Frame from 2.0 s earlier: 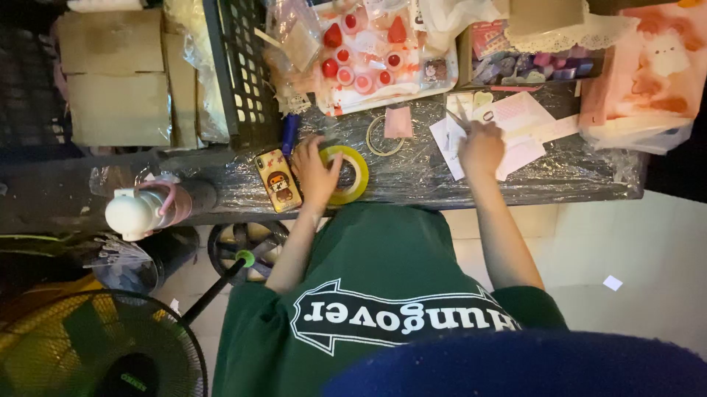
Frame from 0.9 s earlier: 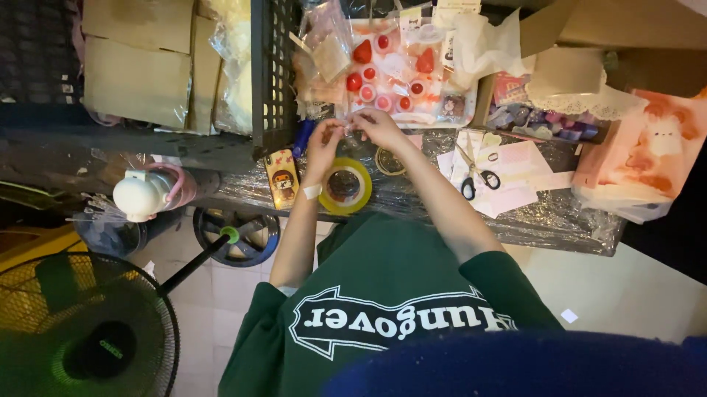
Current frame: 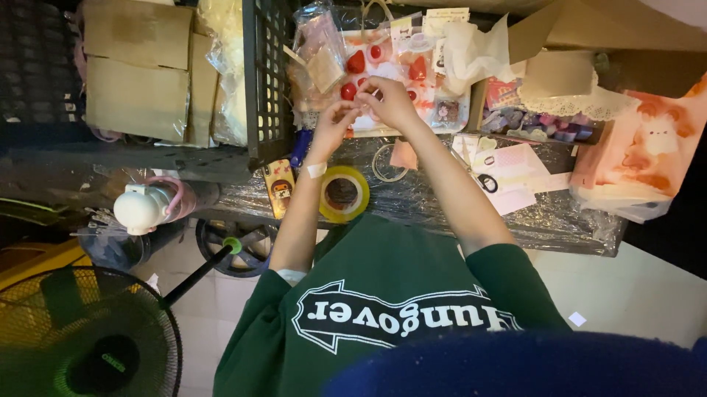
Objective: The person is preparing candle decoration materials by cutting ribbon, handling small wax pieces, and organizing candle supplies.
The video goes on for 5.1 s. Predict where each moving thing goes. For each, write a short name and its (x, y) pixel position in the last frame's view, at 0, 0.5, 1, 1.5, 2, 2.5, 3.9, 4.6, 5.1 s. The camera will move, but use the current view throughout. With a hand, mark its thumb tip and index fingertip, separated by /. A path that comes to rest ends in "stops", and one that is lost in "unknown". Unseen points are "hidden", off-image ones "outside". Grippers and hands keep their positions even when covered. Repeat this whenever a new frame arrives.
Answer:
left hand: (357, 111)/(358, 109) (362, 137)/(363, 121) (339, 167)/(325, 146) (371, 183)/(354, 155) (343, 194)/(321, 168) (349, 202)/(326, 174) (362, 196)/(363, 182) (344, 192)/(339, 180) (357, 166)/(355, 156)
right hand: (361, 97)/(362, 95) (388, 92)/(390, 90) (447, 160)/(453, 145) (418, 173)/(420, 156) (373, 184)/(375, 180) (372, 176)/(380, 163) (376, 191)/(377, 185) (373, 195)/(385, 195) (366, 165)/(364, 149)

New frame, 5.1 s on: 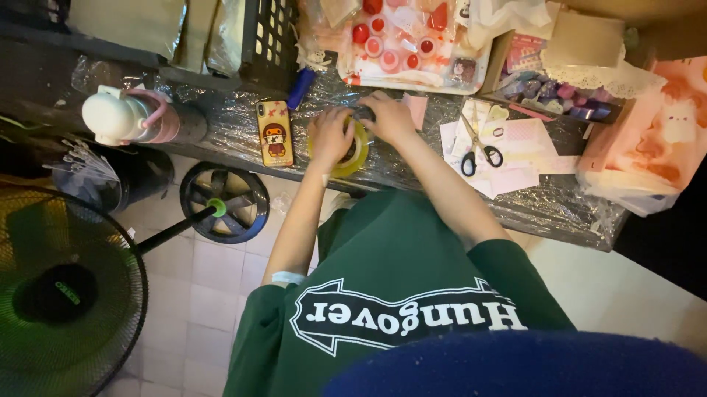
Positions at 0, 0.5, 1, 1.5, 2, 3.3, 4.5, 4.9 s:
left hand: (352, 123)/(351, 112) (352, 122)/(351, 113) (359, 116)/(351, 112) (356, 113)/(350, 113) (342, 99)/(342, 95) (337, 143)/(329, 135) (329, 137)/(323, 127) (315, 128)/(307, 118)
right hand: (362, 122)/(362, 104) (362, 109)/(363, 107) (360, 105)/(358, 106) (376, 88)/(368, 75) (387, 107)/(384, 91) (381, 128)/(381, 124) (371, 98)/(368, 93) (332, 66)/(323, 55)

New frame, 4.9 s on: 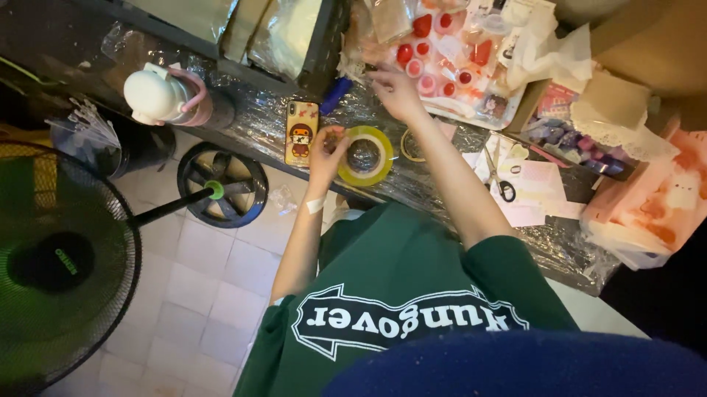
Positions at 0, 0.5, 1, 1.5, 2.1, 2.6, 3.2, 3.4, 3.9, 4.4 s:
yellow tape roll: (363, 156) (366, 159) (366, 160) (363, 163) (373, 168) stops
small pink packet: (445, 131) (445, 131) (445, 131) (445, 131) (446, 147) (442, 161) (439, 168) (439, 170) (446, 169) (447, 163)
left hand: (347, 140)/(341, 129) (373, 144)/(372, 127) (363, 147)/(361, 129) (367, 146)/(367, 130) (440, 133)/(430, 121) (437, 144)/(439, 139) (434, 151)/(439, 147) (433, 153)/(441, 143) (428, 142)/(441, 146) (441, 152)/(445, 141)
right hand: (376, 84)/(370, 72) (380, 133)/(379, 128) (384, 139)/(386, 134) (381, 144)/(384, 131) (465, 143)/(488, 128) (463, 154)/(491, 135) (453, 157)/(473, 135) (456, 159)/(480, 133) (460, 157)/(486, 131) (479, 152)/(496, 132)

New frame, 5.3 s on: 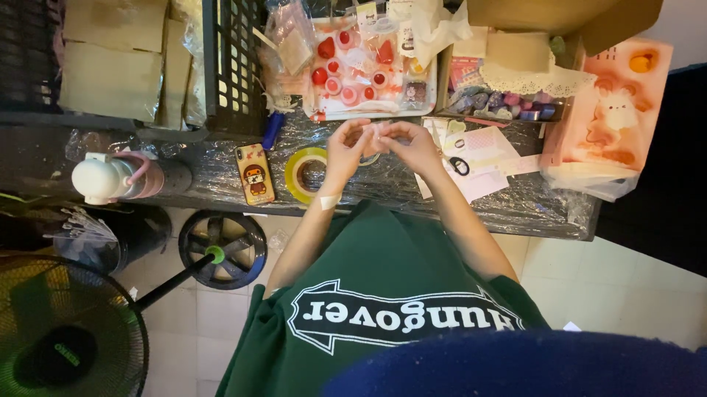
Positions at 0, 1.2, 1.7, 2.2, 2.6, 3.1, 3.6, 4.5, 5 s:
small pink packet: (374, 139) (357, 142) (417, 94) stops
small purple wax piece: hidden hidden hidden hidden (474, 107) (449, 108) (340, 138) (360, 135) (365, 138)
white tissue: (437, 28) (437, 28) (437, 28) (437, 28) (437, 28) (437, 28) (429, 22) (369, 137) (367, 157)
left hand: (370, 131)/(368, 122) (363, 141)/(361, 131) (341, 156)/(340, 149) (309, 150)/(310, 146) (350, 137)/(351, 131) (362, 144)/(363, 134) (347, 151)/(331, 125) (348, 138)/(355, 139) (362, 145)/(358, 132)
right hand: (383, 140)/(383, 133) (398, 131)/(389, 128) (420, 97)/(429, 88) (453, 110)/(456, 103) (466, 112)/(472, 102) (446, 116)/(460, 103) (424, 58)/(422, 30) (378, 131)/(369, 123) (372, 141)/(363, 140)

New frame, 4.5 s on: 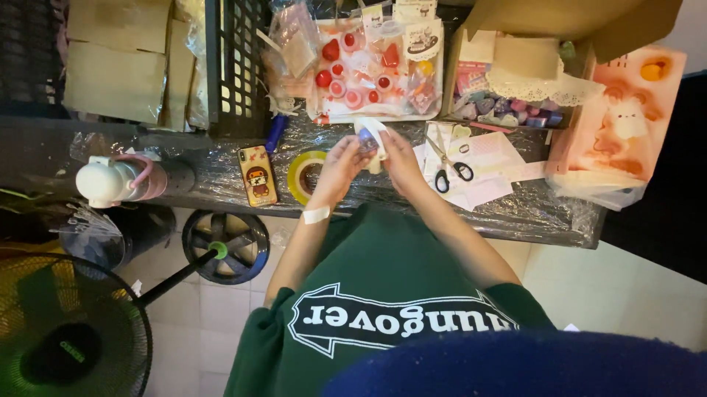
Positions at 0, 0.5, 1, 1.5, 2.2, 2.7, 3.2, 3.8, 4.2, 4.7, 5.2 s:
small purple wax piece: (367, 139) (372, 141) (371, 146) (367, 162) (315, 171) (278, 176) (287, 188) (299, 160) (281, 130) (289, 102) (303, 102)
white tissue: (377, 141) (374, 160) (378, 158) (375, 162) (367, 166) (317, 149) (315, 180) (328, 174) stops
small clear plastic bag: (298, 52) (298, 52) (298, 52) (298, 52) (298, 52) (298, 52) (298, 52) (298, 52) (298, 52) (293, 63) (311, 71)
left hand: (355, 141)/(362, 142) (370, 149)/(365, 136) (368, 153)/(364, 145) (371, 174)/(363, 149) (347, 175)/(343, 155) (290, 185)/(266, 174) (297, 195)/(276, 182) (309, 168)/(292, 155) (288, 140)/(273, 123) (295, 114)/(286, 91) (305, 112)/(297, 90)
right hand: (386, 134)/(376, 126) (379, 144)/(369, 142) (385, 143)/(375, 143) (377, 153)/(370, 147) (356, 162)/(357, 162) (323, 147)/(313, 128) (316, 181)/(309, 174) (331, 93)/(330, 81) (303, 66)/(299, 64) (297, 76)/(300, 68) (313, 63)/(313, 61)

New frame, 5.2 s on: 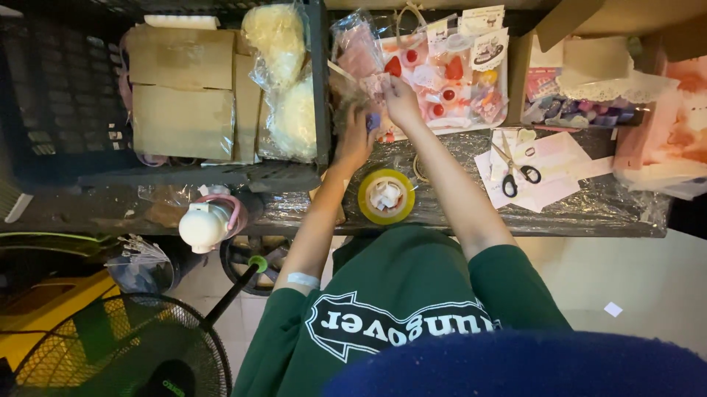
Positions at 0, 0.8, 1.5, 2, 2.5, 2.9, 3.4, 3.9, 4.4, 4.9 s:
small purple wax piece: (373, 120) (379, 119) (378, 106) (391, 99) (390, 109) (385, 122) (373, 127) (367, 134) (354, 156) (305, 221)
small clear plastic bag: (376, 87) (407, 89) (417, 104) (420, 120) (426, 112) (438, 97) (464, 90) (484, 89) (434, 124) (390, 147)
pale checked paper square: hidden hidden (459, 120) (468, 151) (464, 183) stops
left hand: (376, 130)/(367, 109) (384, 125)/(373, 115) (383, 115)/(373, 100) (395, 106)/(389, 96) (395, 114)/(384, 107) (388, 125)/(379, 119) (376, 132)/(369, 126) (370, 138)/(360, 132) (360, 160)/(350, 155) (312, 227)/(300, 221)
right hand: (384, 81)/(382, 79) (423, 77)/(419, 79) (429, 83)/(417, 92) (431, 103)/(419, 99) (430, 104)/(425, 106) (445, 88)/(442, 91) (475, 78)/(468, 73) (496, 76)/(488, 71) (444, 138)/(437, 125) (391, 167)/(383, 152)

